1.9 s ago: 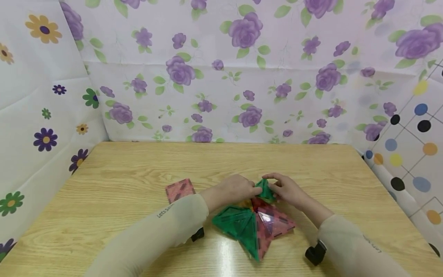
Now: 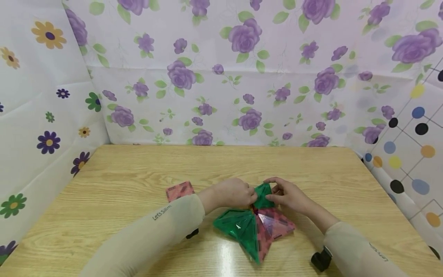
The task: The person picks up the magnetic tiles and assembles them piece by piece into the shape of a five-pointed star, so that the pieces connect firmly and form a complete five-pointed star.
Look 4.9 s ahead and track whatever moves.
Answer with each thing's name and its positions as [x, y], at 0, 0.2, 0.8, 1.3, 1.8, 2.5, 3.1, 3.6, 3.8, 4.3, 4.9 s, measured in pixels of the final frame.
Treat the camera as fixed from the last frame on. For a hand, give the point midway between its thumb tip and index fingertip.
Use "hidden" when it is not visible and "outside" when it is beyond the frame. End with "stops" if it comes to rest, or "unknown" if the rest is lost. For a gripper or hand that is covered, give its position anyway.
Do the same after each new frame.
green magnetic triangle tile pair: [263, 196] [262, 196] [252, 199] stops
pink magnetic triangle tile pair: [180, 192] [180, 192] [180, 192] [180, 192] [180, 192] [180, 196] [181, 196] [181, 198] [183, 197] [187, 197] [189, 202]
left hand: [246, 197] [246, 195] [223, 179] [192, 178] [176, 182] [173, 194] [176, 198] [178, 200] [179, 198] [183, 196] [186, 189]
right hand: [261, 187] [261, 187] [266, 178] [259, 168] [227, 161] [194, 183] [190, 195] [190, 193] [190, 190] [193, 189] [192, 193]

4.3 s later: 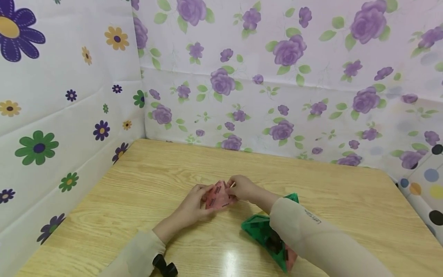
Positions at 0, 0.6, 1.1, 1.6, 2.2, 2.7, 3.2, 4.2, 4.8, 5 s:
pink magnetic triangle tile pair: [218, 197] [220, 202] [231, 198] [252, 193] [260, 188] [263, 187] [264, 192] [266, 188] [261, 196] [262, 198]
left hand: [213, 196] [218, 189] [229, 187] [248, 181] [253, 178] [252, 180] [254, 189] [263, 183] [259, 196] [261, 200]
right hand: [223, 190] [224, 194] [234, 189] [252, 179] [266, 179] [269, 181] [271, 194] [276, 188] [274, 198] [273, 203]

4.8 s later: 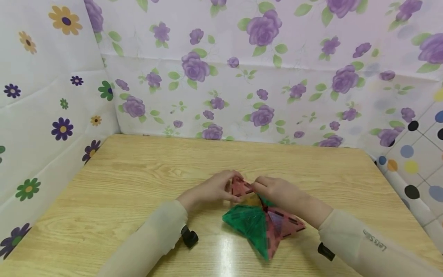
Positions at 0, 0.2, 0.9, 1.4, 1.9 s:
pink magnetic triangle tile pair: [241, 188] [241, 189] [241, 191] [245, 193] [247, 194]
right hand: [253, 189] [253, 194] stops

